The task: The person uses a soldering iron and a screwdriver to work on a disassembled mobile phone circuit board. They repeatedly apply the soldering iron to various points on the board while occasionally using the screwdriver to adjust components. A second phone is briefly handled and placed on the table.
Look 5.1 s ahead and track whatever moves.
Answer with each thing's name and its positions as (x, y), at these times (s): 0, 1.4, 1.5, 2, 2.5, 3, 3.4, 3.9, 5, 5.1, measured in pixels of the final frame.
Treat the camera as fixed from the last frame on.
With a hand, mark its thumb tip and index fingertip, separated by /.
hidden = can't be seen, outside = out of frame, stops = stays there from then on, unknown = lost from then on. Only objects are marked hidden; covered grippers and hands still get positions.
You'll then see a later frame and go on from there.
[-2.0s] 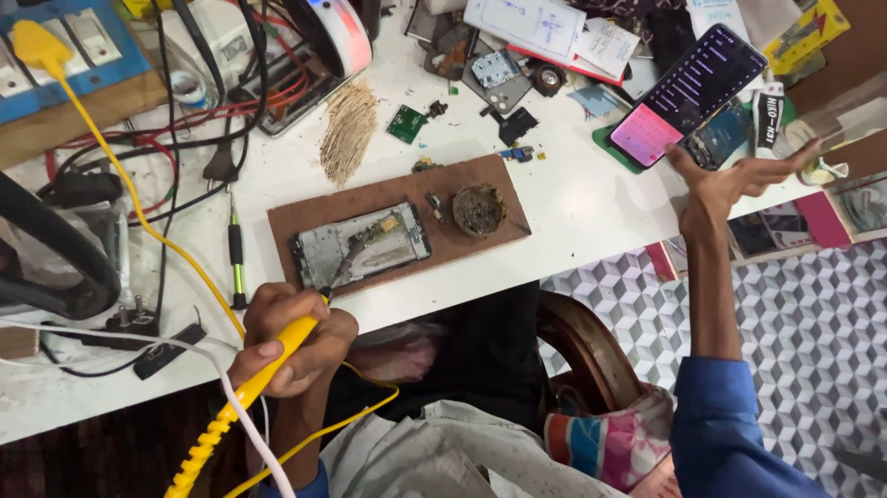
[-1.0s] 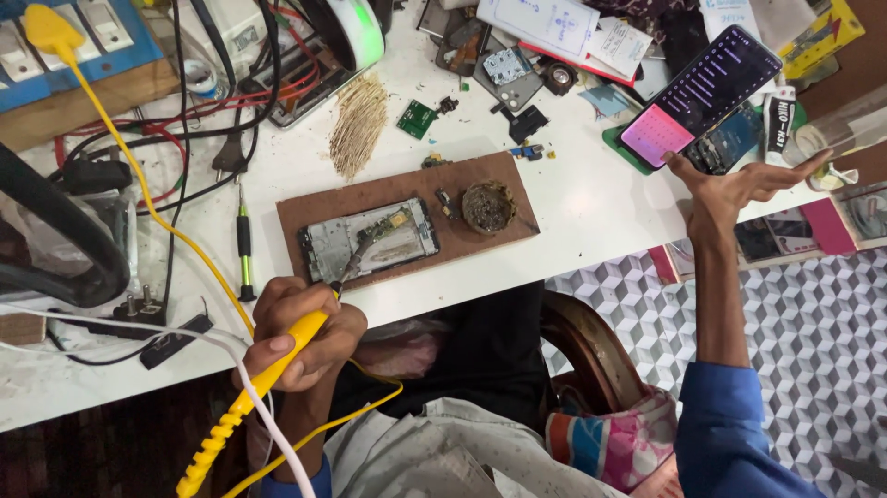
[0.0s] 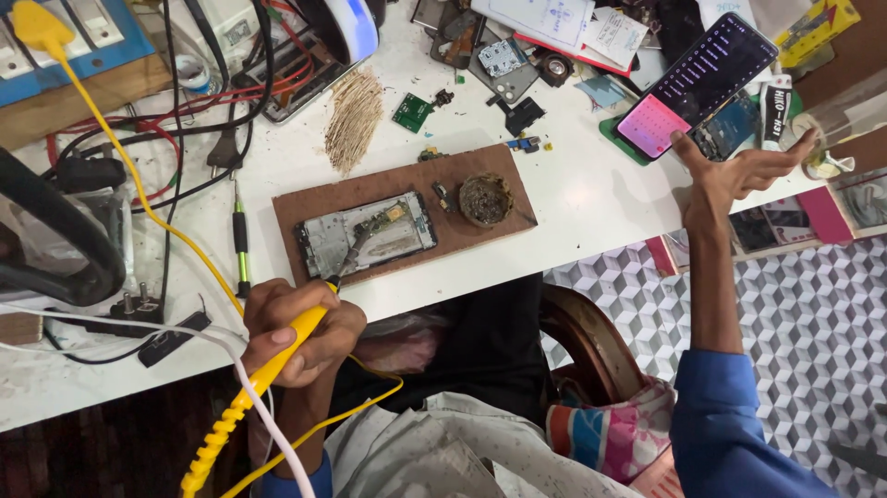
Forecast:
left hand: (300, 349)/(289, 325) (306, 344)/(283, 319) (305, 348)/(286, 321) (302, 352)/(282, 322) (298, 346)/(275, 318) (294, 359)/(270, 322) (294, 359)/(269, 322) (294, 362)/(271, 325) (279, 383)/(250, 342) (281, 383)/(252, 342)
right hand: (678, 149)/(812, 140) (660, 155)/(788, 135) (660, 153)/(791, 133) (703, 125)/(811, 133) (694, 133)/(812, 120) (658, 135)/(763, 87) (690, 122)/(827, 139) (647, 138)/(752, 95) (648, 147)/(734, 101) (651, 145)/(740, 102)

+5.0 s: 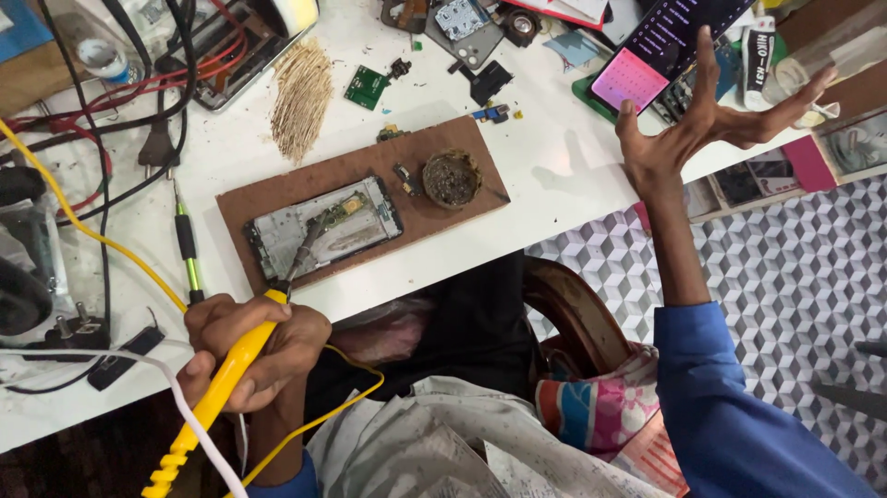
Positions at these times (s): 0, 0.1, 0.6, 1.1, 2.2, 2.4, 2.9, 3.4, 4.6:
left hand: (241, 395)/(202, 357) (243, 395)/(203, 357) (241, 399)/(201, 359) (243, 394)/(199, 359) (241, 390)/(203, 351) (241, 397)/(200, 356) (244, 397)/(201, 359) (246, 410)/(201, 371) (239, 422)/(188, 379)
right hand: (627, 105)/(716, 49) (630, 102)/(722, 50) (661, 79)/(778, 50) (639, 86)/(772, 40) (661, 86)/(788, 52) (633, 103)/(751, 56) (645, 98)/(768, 54) (635, 111)/(756, 57) (635, 119)/(762, 74)

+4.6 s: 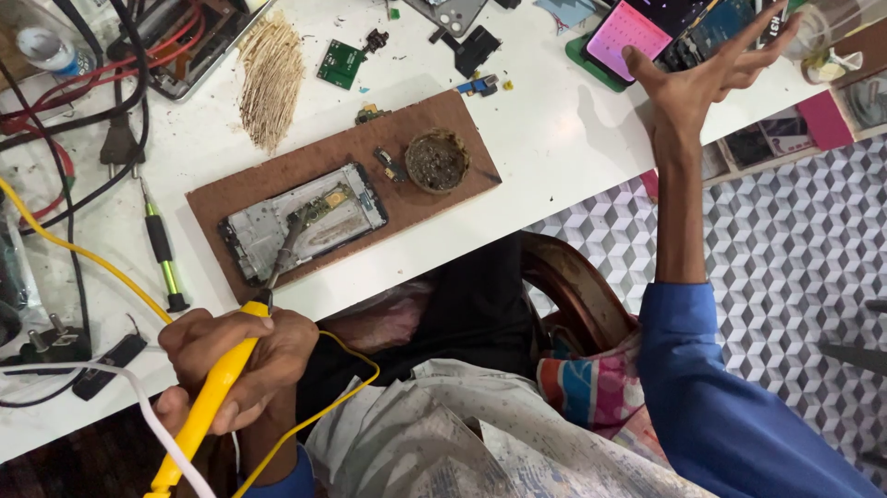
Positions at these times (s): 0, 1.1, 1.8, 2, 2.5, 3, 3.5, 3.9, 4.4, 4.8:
left hand: (228, 424)/(168, 388) (235, 426)/(171, 402) (227, 436)/(176, 395) (230, 431)/(177, 394) (240, 420)/(195, 391) (250, 401)/(190, 386) (242, 408)/(201, 370) stops
right hand: (637, 80)/(776, 24) (668, 74)/(790, 36) (684, 72)/(798, 47) (669, 71)/(799, 38) (686, 52)/(822, 34) (644, 48)/(805, 14) (675, 34)/(821, 47) (624, 40)/outside (626, 43)/outside (627, 50)/(737, 0)

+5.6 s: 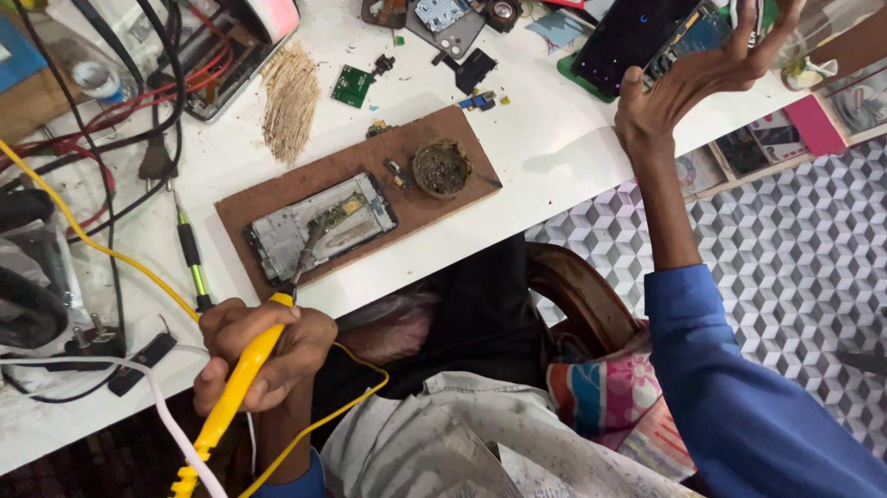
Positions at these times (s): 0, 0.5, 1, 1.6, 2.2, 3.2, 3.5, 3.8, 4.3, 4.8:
yellow soldering iron: (251, 360) (252, 358) (248, 360) (241, 364) (244, 368) (242, 364) (242, 364) (241, 363) (255, 372) (446, 325)
left hand: (256, 395)/(221, 359) (255, 393)/(218, 357) (250, 398)/(204, 363) (242, 415)/(194, 377) (245, 419)/(192, 382) (246, 410)/(197, 371) (245, 406)/(202, 365) (243, 410)/(205, 369) (262, 407)/(237, 371) (447, 306)/(480, 314)
right hand: (640, 81)/(747, 21) (670, 72)/(767, 22) (741, 92)/(723, 45) (648, 97)/(686, 14) (710, 90)/(794, 53) (664, 88)/(703, 3) (662, 105)/(669, 31) (634, 99)/(647, 39) (654, 83)/(666, 46) (527, 206)/(559, 194)

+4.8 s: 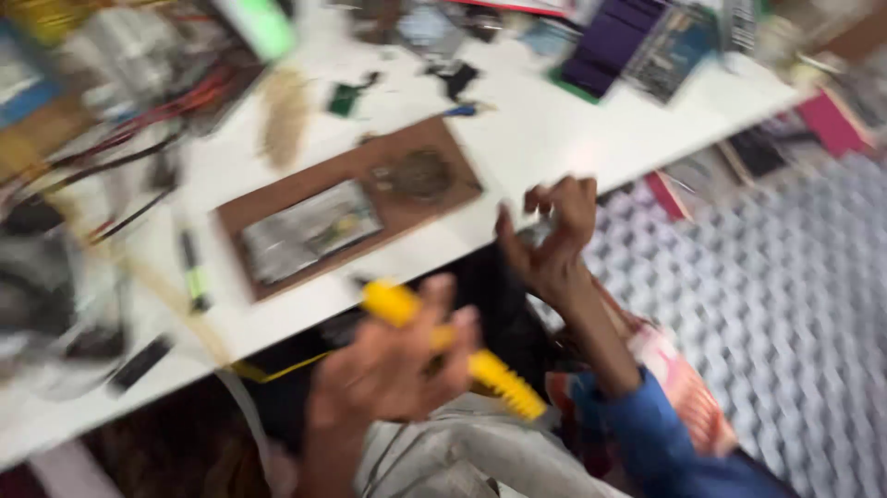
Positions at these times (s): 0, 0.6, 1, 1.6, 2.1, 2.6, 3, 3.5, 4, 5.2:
yellow soldering iron: (423, 325) (477, 302) (539, 205) (555, 185) (553, 208) (551, 213) (555, 189) (493, 99) (593, 120) (600, 142)
green and black screwdriver: (190, 259) (190, 259) (190, 259) (190, 259) (190, 259) (190, 259) (190, 259) (190, 259) (201, 264) (277, 201)
left hand: (426, 307)/(455, 314) (461, 316)/(501, 301) (368, 308)/(255, 225) (336, 285)/(268, 227) (384, 332)/(312, 237) (359, 314)/(300, 234) (312, 250)/(309, 196) (218, 296)/(184, 283) (215, 290)/(194, 277) (283, 206)/(282, 202)
right hand: (518, 211)/(549, 198) (469, 283)/(471, 263) (524, 199)/(531, 179) (549, 185)/(551, 171) (543, 207)/(554, 183) (540, 210)/(555, 183) (543, 186)/(557, 164) (476, 104)/(474, 92) (582, 115)/(584, 89) (608, 138)/(580, 134)

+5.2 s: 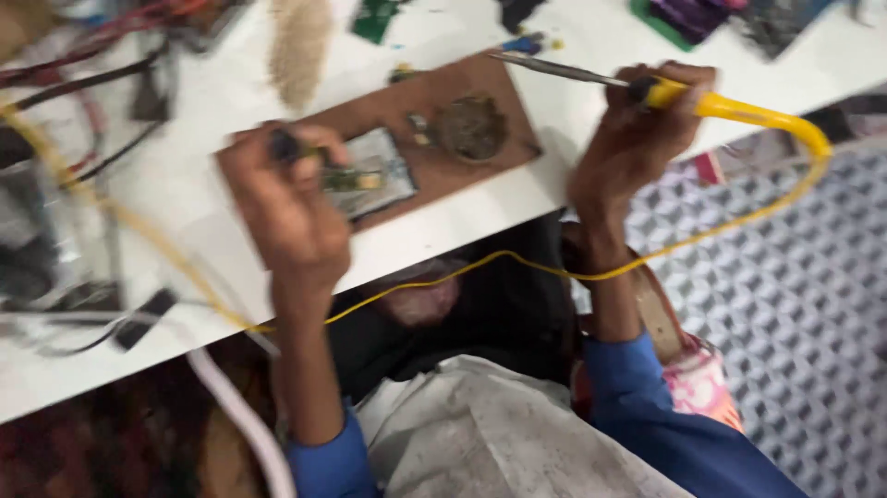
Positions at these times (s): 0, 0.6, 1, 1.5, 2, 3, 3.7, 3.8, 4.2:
yellow soldering iron: (689, 100) (696, 100) (671, 129) (668, 153) (641, 148) (596, 202) (610, 182) (613, 186) (597, 171)
green and black screwdriver: (297, 149) (302, 203) (253, 201) (269, 211) (271, 215) (307, 246) (333, 218) (332, 220) (260, 224)
left hand: (304, 157)/(300, 148) (315, 209)/(307, 190) (255, 205)/(251, 190) (278, 204)/(272, 197) (281, 206)/(280, 198) (310, 235)/(310, 225) (337, 208)/(343, 192) (336, 218)/(343, 199) (265, 225)/(272, 206)
right hand: (703, 97)/(664, 87) (718, 95)/(668, 93) (681, 117)/(649, 121) (677, 129)/(648, 138) (644, 124)/(625, 129) (618, 193)/(588, 182) (630, 177)/(596, 170) (633, 180)/(595, 173) (618, 153)/(575, 161)

